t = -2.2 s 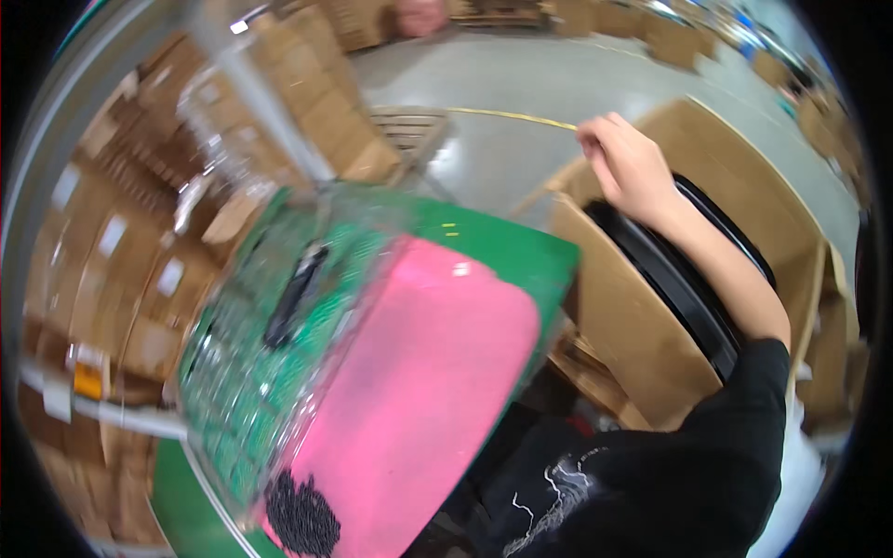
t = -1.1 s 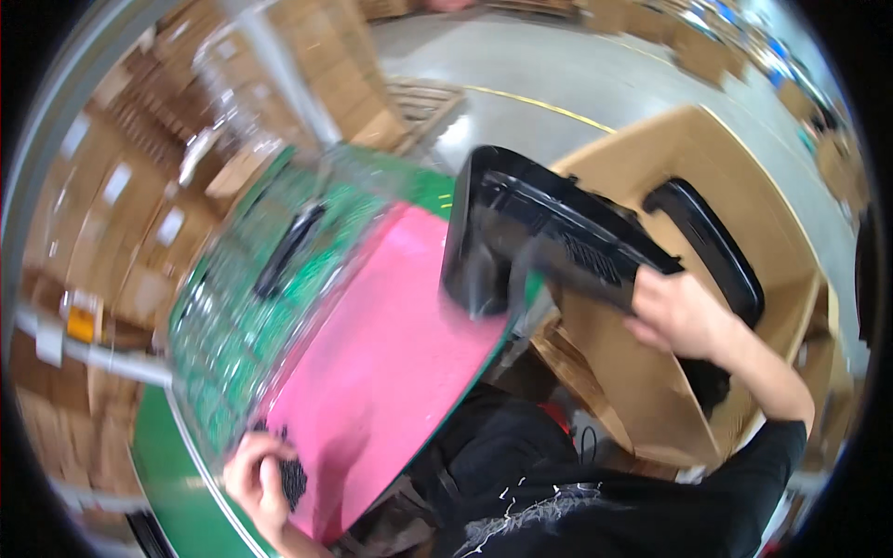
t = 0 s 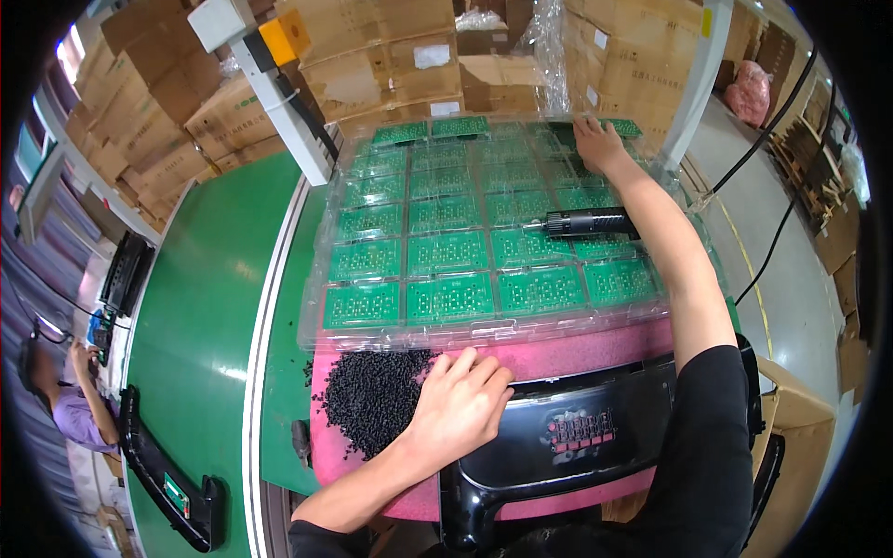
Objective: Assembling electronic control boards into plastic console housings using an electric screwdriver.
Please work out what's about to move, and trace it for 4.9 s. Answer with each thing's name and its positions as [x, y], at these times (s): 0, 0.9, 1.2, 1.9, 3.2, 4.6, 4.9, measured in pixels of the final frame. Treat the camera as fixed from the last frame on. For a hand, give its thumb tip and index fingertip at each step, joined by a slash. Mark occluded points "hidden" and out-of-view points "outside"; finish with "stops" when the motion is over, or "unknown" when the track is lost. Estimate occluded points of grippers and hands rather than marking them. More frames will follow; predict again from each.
black plastic console housing: [586, 430] [562, 432] stops
green control board: [608, 128] [543, 416] [561, 421] [552, 425] [557, 425] [570, 418] [570, 418]
black electric screwdriver: [597, 222] [597, 222] [597, 222] [597, 222] [597, 222] [655, 277] [643, 340]
handful of small black screws: hidden hidden hidden hidden hidden [457, 382] [478, 388]
left hand: [506, 394]/[503, 382] [520, 442]/[547, 395] [525, 457]/[535, 388] [506, 458]/[520, 413] [514, 462]/[531, 419] [439, 390]/[449, 381] [465, 394]/[472, 387]
right hand: [588, 152]/[580, 130] [588, 415]/[584, 383] [622, 410]/[618, 392] [589, 446]/[591, 401] unknown

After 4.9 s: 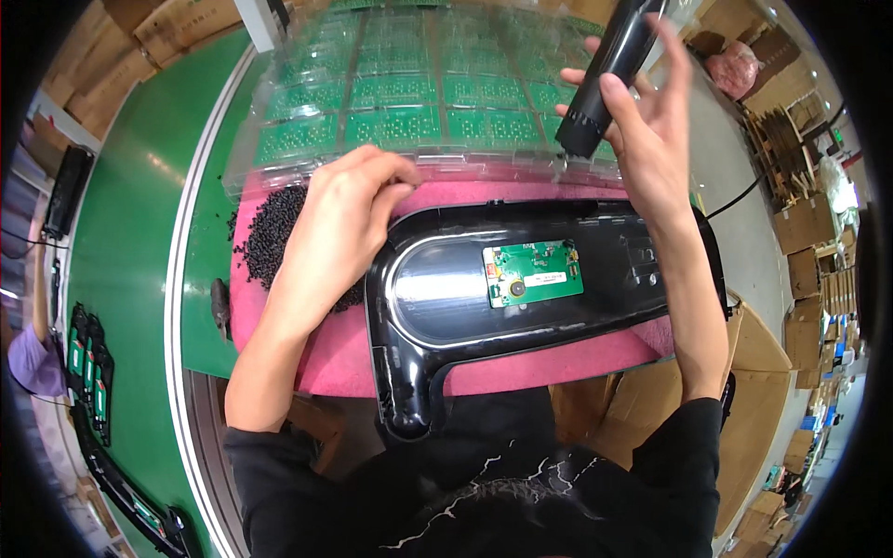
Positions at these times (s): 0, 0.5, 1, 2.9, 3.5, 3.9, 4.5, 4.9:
black electric screwdriver: [610, 73] [648, 189] [654, 231] [623, 161] [600, 213] [586, 186] [538, 139] [502, 118]
handful of small black screws: [410, 184] [499, 245] [505, 245] hidden [494, 257] hidden hidden hidden
left hand: [394, 194]/[403, 183] [484, 242]/[485, 225] [497, 253]/[502, 231] [466, 268]/[504, 250] [489, 263]/[524, 222] [480, 265]/[503, 234] [467, 249]/[443, 248] [454, 248]/[446, 237]
right hand: [596, 76]/[617, 35] [681, 175]/[670, 99] [723, 228]/[731, 166] [622, 165]/[602, 135] [701, 225]/[669, 120] [655, 196]/[618, 106] [555, 139]/[534, 110] [509, 133]/[495, 112]

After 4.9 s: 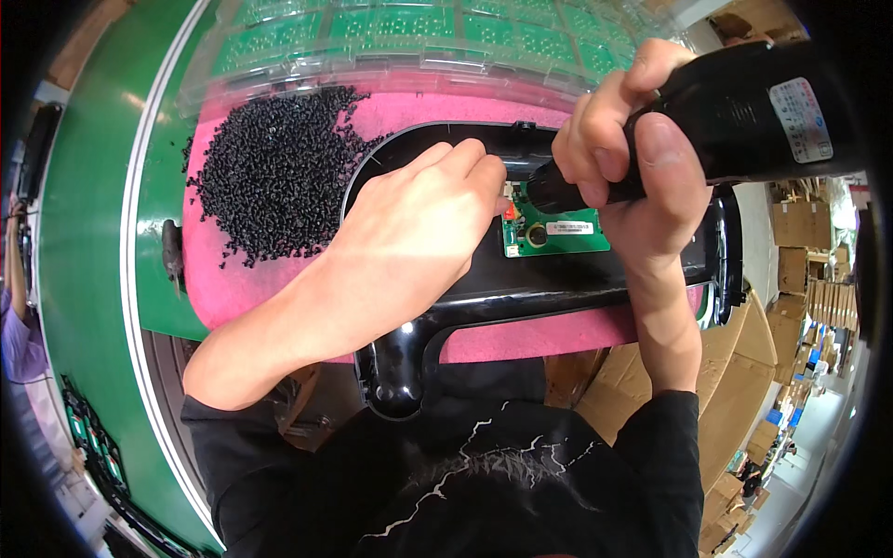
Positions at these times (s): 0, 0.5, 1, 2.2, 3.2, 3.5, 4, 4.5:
black plastic console housing: [544, 234] [544, 234] [544, 234] [544, 234] [544, 234] [544, 234] [547, 244] [539, 271]
green control board: [554, 219] [554, 219] [554, 219] [554, 219] [554, 219] [554, 219] [554, 219] [548, 272]
black electric screwdriver: [691, 133] [717, 231] [708, 266] [728, 300] [757, 268] [751, 262] [753, 265] [718, 119]
handful of small black screws: hidden [550, 225] [552, 252] hidden hidden hidden hidden hidden
left hand: [490, 211]/[480, 192] [520, 236]/[524, 213] [552, 264]/[558, 236] [509, 278]/[506, 254] [510, 295]/[509, 227] [502, 230]/[541, 219] [447, 168]/[498, 130] [465, 211]/[473, 181]
right hand: [665, 133]/[633, 69] [837, 252]/[812, 164] [828, 313]/[819, 211] [771, 436]/[777, 280] [789, 305]/[775, 222] [775, 305]/[753, 214] [755, 342]/[746, 236] [788, 181]/[763, 142]

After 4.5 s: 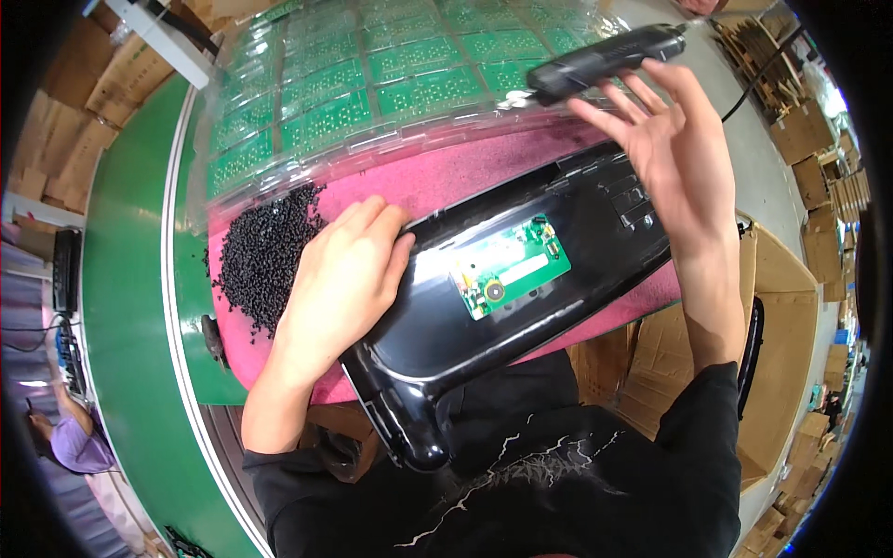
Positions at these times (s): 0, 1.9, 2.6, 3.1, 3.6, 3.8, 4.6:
black plastic console housing: [509, 272] [150, 459] stops
green control board: [509, 268] hidden hidden [157, 461] stops
black electric screwdriver: [604, 64] [519, 59] stops
black plastic console housing: hidden hidden [793, 343] [557, 263] [516, 247] [519, 252] [492, 252]
left hand: [404, 239]/[402, 215] [117, 379]/[112, 370] [149, 210]/[149, 196] [459, 221]/[447, 173] [422, 209]/[404, 203] [418, 219]/[409, 205] [415, 168]/[353, 95]
right hand: [652, 67]/[622, 54] [765, 279]/[781, 270] [824, 357]/[834, 330] [521, 171]/[511, 145] outside outside outside

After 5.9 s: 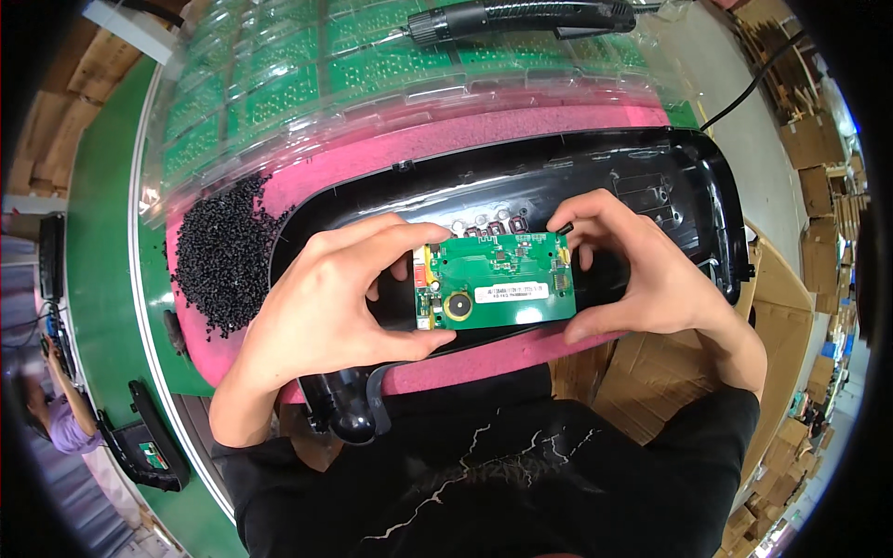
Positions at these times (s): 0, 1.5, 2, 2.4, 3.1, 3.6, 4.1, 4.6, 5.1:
black electric screwdriver: [519, 18] [519, 18] [541, 27] outside [583, 179] [577, 230] [556, 226] [545, 244] [532, 246]
green control board: [495, 282] [474, 247] [460, 244] stops
handful of small black screws: hidden hidden [309, 182] [289, 171] [413, 242] [433, 261] [430, 255] [428, 265] [415, 277]
left hand: [436, 335]/[450, 237] [422, 290]/[411, 200] [298, 202]/[301, 184] [287, 188]/[289, 167] [393, 248]/[395, 232] [421, 271]/[414, 250] [407, 259]/[406, 241] [421, 280]/[416, 254] [406, 281]/[402, 259]
right hand: [566, 314]/[558, 232] [575, 267]/[563, 161] [513, 18]/[543, 17] unknown

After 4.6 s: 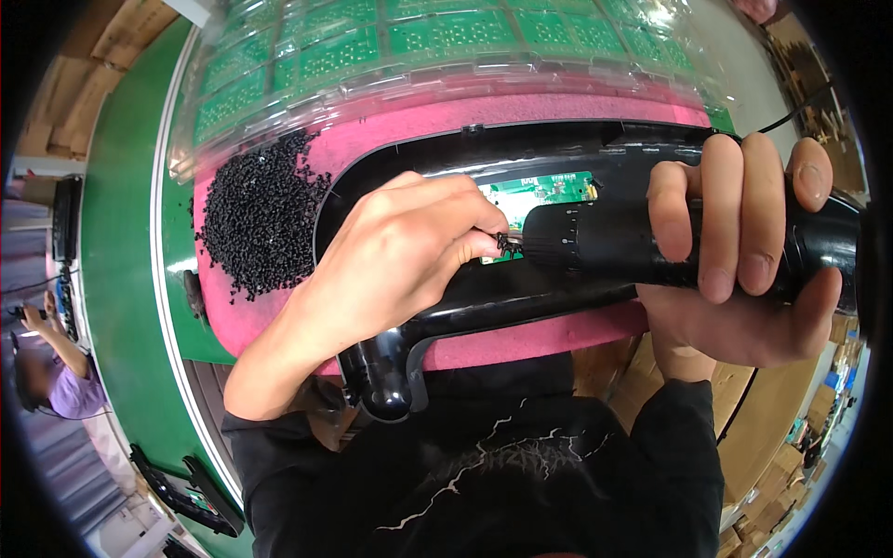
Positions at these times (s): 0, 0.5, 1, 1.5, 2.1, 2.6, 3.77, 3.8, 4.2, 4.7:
black electric screwdriver: [684, 240] [726, 254] [759, 179] [698, 146] [684, 219] [637, 256] [229, 279] [236, 268] [542, 253] [514, 367]
handful of small black screws: [504, 241] [497, 258] hidden hidden hidden [493, 236] hidden hidden [501, 205] [491, 225]
left hand: [495, 258]/[492, 230] [484, 262]/[484, 238] [472, 238]/[465, 223] [477, 261]/[473, 246] [487, 246]/[477, 228] [494, 258]/[480, 231] [458, 202]/[457, 187] [458, 202]/[457, 188] [481, 225]/[472, 204] [475, 228]/[475, 208]
right hand: [830, 322]/[816, 190] [846, 334]/[831, 190] [785, 138]/[742, 83] [747, 107]/[709, 66] [829, 210]/[788, 130] [826, 345]/[825, 228] [521, 112]/[512, 87] [527, 106]/[517, 82] [837, 204]/[792, 136] [831, 299]/[776, 162]

